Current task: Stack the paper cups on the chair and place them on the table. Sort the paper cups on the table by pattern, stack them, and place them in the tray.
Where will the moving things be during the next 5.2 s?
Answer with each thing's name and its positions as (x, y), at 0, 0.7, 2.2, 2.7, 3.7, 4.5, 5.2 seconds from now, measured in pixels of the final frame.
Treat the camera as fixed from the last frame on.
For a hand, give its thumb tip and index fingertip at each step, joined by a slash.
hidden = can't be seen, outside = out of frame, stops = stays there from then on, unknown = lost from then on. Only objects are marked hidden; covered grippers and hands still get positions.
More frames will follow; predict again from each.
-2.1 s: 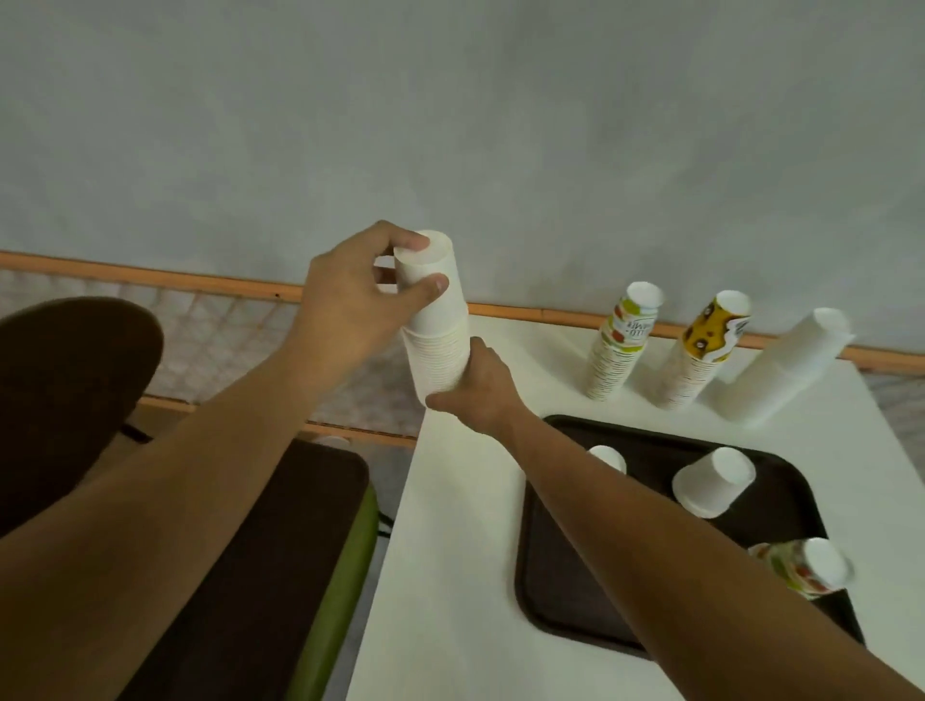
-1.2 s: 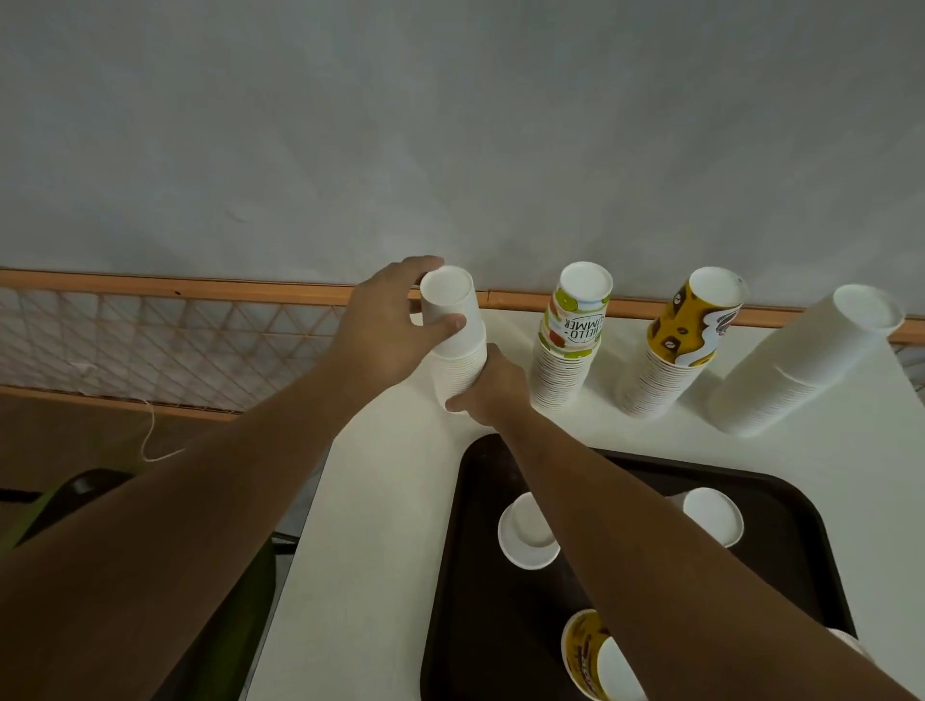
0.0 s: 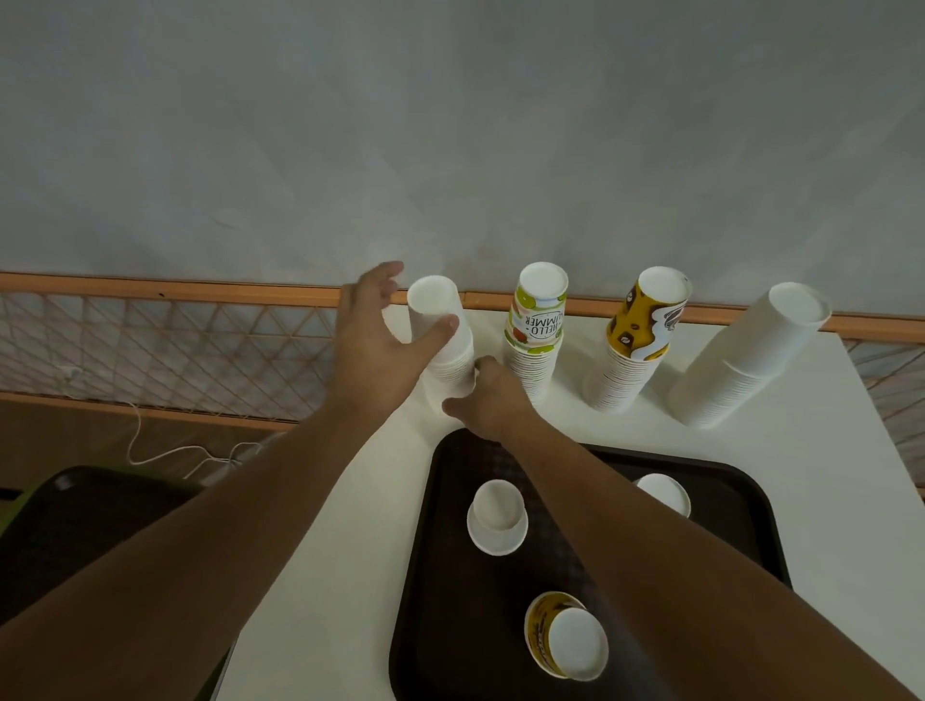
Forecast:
tall stack of yellow paper cups: (637, 341) (638, 344) (654, 298) (684, 406) (595, 539) (527, 644) (476, 699)
left hand: (452, 320)/(399, 268) (664, 318)/(674, 269) (735, 277)/(686, 150) (889, 559)/(742, 413) (728, 699)/(641, 560) outside/(529, 657) outside/(496, 681)
right hand: (444, 405)/(472, 369) (731, 338)/(748, 323) (625, 384)/(674, 343) (678, 600)/(696, 501) (706, 692)/(666, 525) outside/(612, 614) outside/(660, 573)

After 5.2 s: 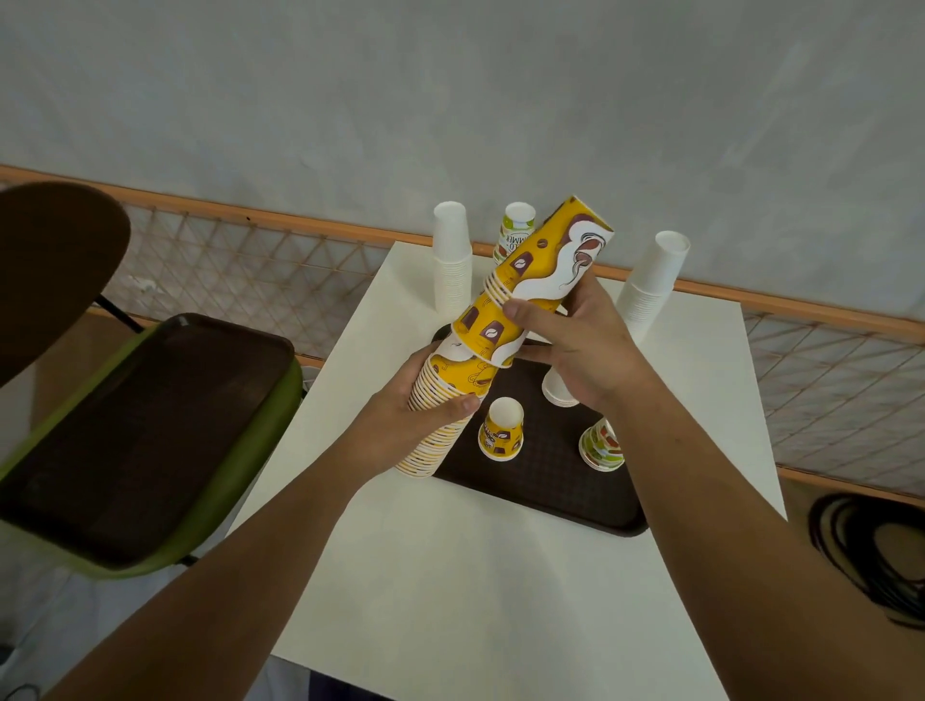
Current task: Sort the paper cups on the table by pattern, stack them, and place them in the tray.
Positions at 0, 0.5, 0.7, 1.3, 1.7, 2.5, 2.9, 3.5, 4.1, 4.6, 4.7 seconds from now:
tall stack of yellow paper cups: (444, 405) (433, 392) (426, 393) (430, 406) (437, 404) (455, 395) (454, 389) (440, 406) (422, 409) (436, 407) (440, 407)
small bunch of yellow paper cups: (542, 275) (578, 313) (533, 380) (510, 422) (511, 417) (511, 417) (511, 417) (511, 417) hidden hidden hidden
small bunch of yellow paper cups: hidden hidden hidden hidden hidden hidden hidden (529, 280) (512, 402) stops
left hand: (480, 392)/(455, 341) (450, 395)/(432, 357) (442, 396)/(427, 364) (444, 409)/(429, 376) (452, 404)/(438, 375) (478, 432)/(456, 379) (475, 419)/(447, 364) (467, 431)/(440, 385) (453, 424)/(423, 386) (469, 433)/(439, 386) (476, 433)/(443, 384)
right hand: (509, 304)/(524, 264) (539, 350)/(565, 303) (503, 410)/(532, 364) (491, 448)/(520, 408) (518, 432)/(558, 390) (445, 400)/(459, 358) (442, 387)/(461, 343) (496, 326)/(516, 296) (497, 435)/(524, 395) (518, 422)/(556, 384) (521, 409)/(549, 372)

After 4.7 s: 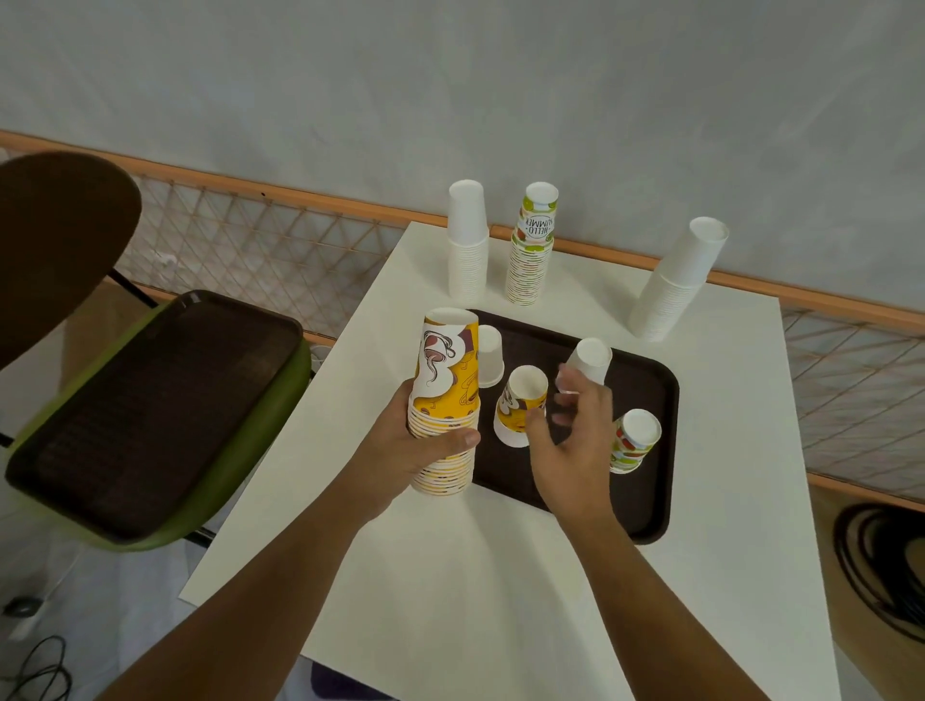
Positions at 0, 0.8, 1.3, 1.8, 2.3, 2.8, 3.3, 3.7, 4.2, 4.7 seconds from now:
tall stack of yellow paper cups: (444, 402) (466, 402) (442, 413) (444, 399) (462, 387) (454, 415) (442, 396) (446, 384) (452, 369) (475, 367)
small bunch of yellow paper cups: hidden hidden (576, 298) (525, 392) (534, 380) (534, 380) (534, 380) hidden hidden hidden
small bunch of yellow paper cups: hidden hidden hidden hidden hidden (503, 309) (545, 339) (523, 383) (523, 391) (523, 391)
left hand: (479, 432)/(448, 377) (482, 475)/(465, 407) (480, 459)/(447, 396) (479, 442)/(452, 388) (479, 461)/(468, 389) (486, 461)/(457, 393) (473, 443)/(447, 386) (484, 429)/(452, 374) (477, 415)/(452, 367) (493, 444)/(467, 359)
right hand: (531, 408)/(563, 369) (450, 416)/(476, 352) (524, 341)/(564, 293) (509, 429)/(542, 377) (437, 422)/(457, 366) (467, 365)/(491, 320) (514, 374)/(545, 337) (504, 416)/(530, 374) (528, 416)/(567, 369) (447, 398)/(468, 349)

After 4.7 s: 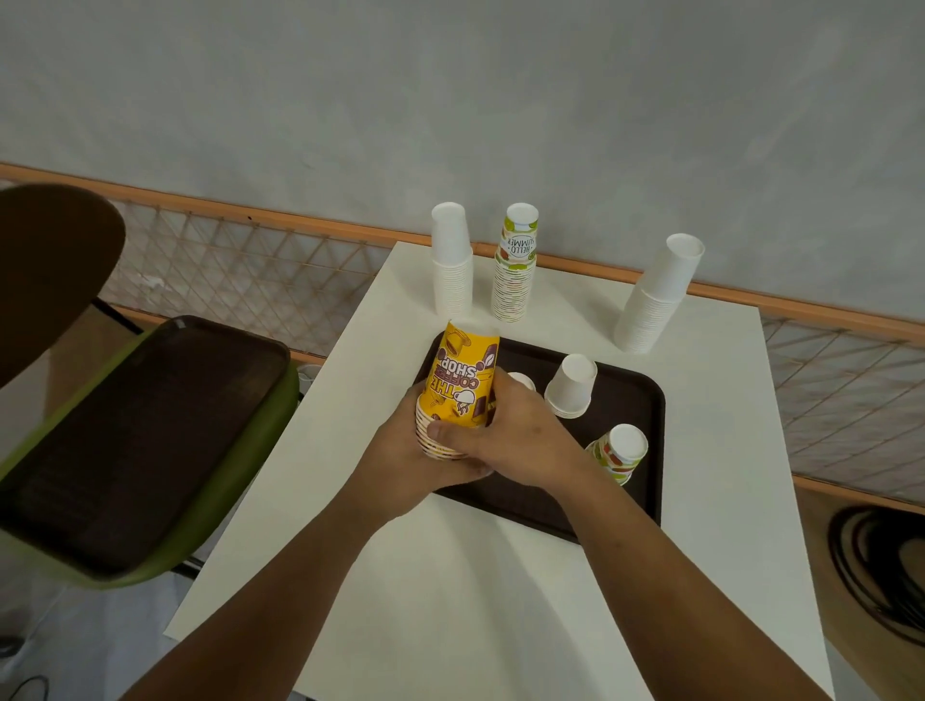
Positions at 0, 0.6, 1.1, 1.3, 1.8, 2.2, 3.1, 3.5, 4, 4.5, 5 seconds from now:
tall stack of yellow paper cups: (458, 390) (427, 413) (430, 392) (431, 388) (493, 343) (527, 331) (509, 386) (511, 401) stops
small bunch of yellow paper cups: hidden (548, 314) (513, 405) (519, 413) (519, 413) (519, 413) hidden hidden hidden hidden hidden
left hand: (479, 466)/(451, 381) (461, 468)/(420, 400) (465, 446)/(429, 392) (467, 443)/(430, 386) (533, 412)/(498, 340) (535, 385)/(508, 308) (507, 427)/(492, 370) (537, 320)/(500, 257) (710, 211)/(714, 169) (703, 243)/(706, 226) (697, 247)/(698, 231)
right hand: (430, 423)/(451, 372) (505, 354)/(538, 319) (496, 442)/(523, 393) (516, 431)/(554, 372) (492, 378)/(500, 324) (523, 370)/(538, 312) (509, 418)/(521, 369) (557, 397)/(581, 324) (700, 315)/(753, 277) (645, 332)/(688, 312) (620, 333)/(657, 309)

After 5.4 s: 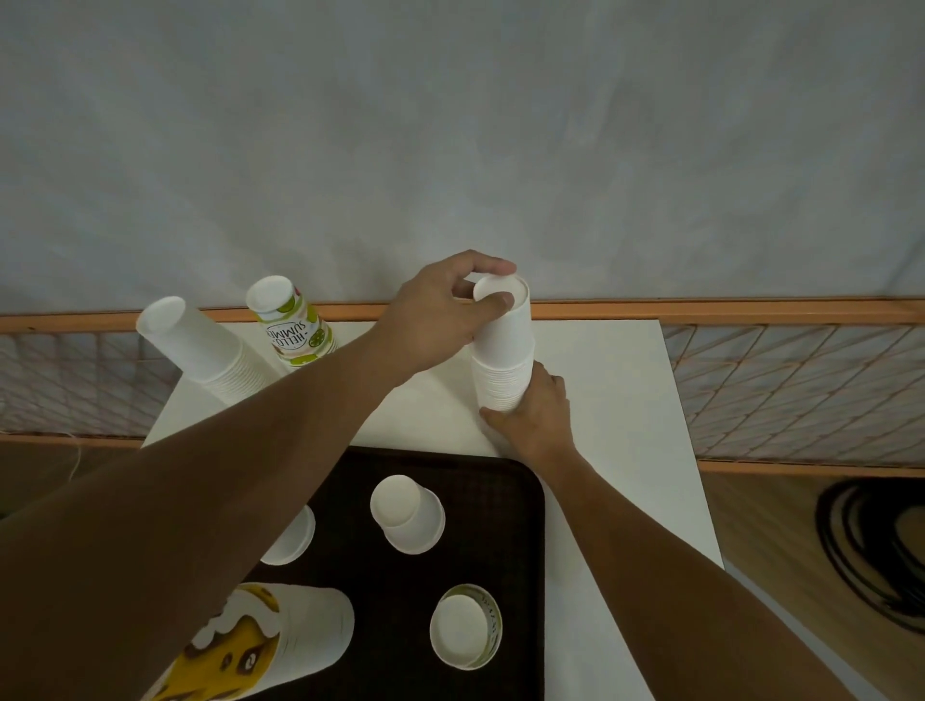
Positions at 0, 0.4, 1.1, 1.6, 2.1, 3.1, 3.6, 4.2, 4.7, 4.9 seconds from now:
stack of white paper cups: (503, 347) (505, 317) (392, 537) (374, 633) (440, 658) (395, 567) (377, 591) (381, 604) (365, 576) (362, 571)
small bunch of white paper cups: hidden hidden hidden hidden hidden (315, 460) (392, 408) (416, 496) hidden hidden
left hand: (509, 293)/(513, 265) (479, 230)/(501, 196) outside/(318, 618) outside outside (414, 657)/(352, 554) outside/(331, 617) outside/(336, 624) outside/(337, 581) outside/(327, 608)
right hand: (475, 408)/(514, 367) (476, 411)/(523, 348) outside/(353, 653) outside outside (279, 592)/(321, 447) (357, 494)/(395, 411) (407, 562)/(421, 474) outside/(289, 588) outside/(286, 599)

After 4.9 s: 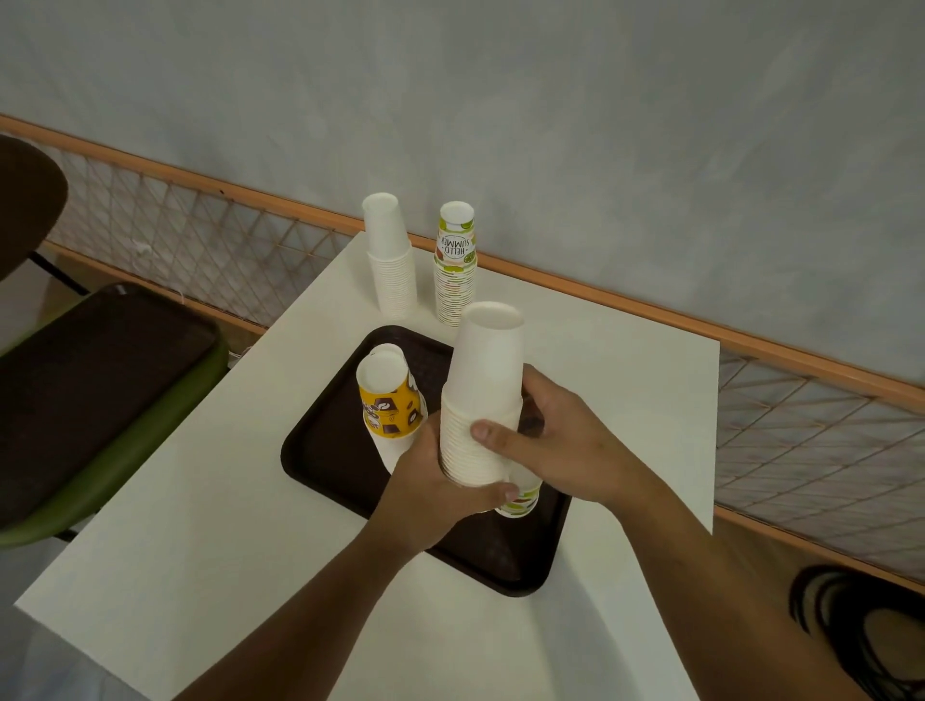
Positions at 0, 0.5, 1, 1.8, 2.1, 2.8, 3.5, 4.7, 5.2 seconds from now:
stack of white paper cups: (481, 402) (478, 403) (481, 391) (483, 435) (478, 425) (464, 433) (485, 419) (470, 442) (461, 440)
small bunch of white paper cups: hidden hidden hidden (516, 337) (555, 280) (501, 361) (507, 355) stops
small bunch of white paper cups: hidden hidden hidden hidden hidden hidden hidden (538, 308) (520, 319)
left hand: (518, 484)/(475, 398) (505, 485)/(469, 407) (499, 480)/(470, 410) (513, 477)/(477, 405) (504, 482)/(474, 413) (490, 493)/(461, 425) (514, 485)/(478, 417) (506, 483)/(464, 417) (493, 483)/(457, 420)
right hand: (470, 427)/(484, 363) (458, 440)/(482, 368) (464, 423)/(491, 343) (490, 362)/(506, 308) (528, 311)/(547, 264) (483, 392)/(506, 358) (470, 437)/(487, 376) (527, 319)/(546, 281) (503, 335)/(531, 291)

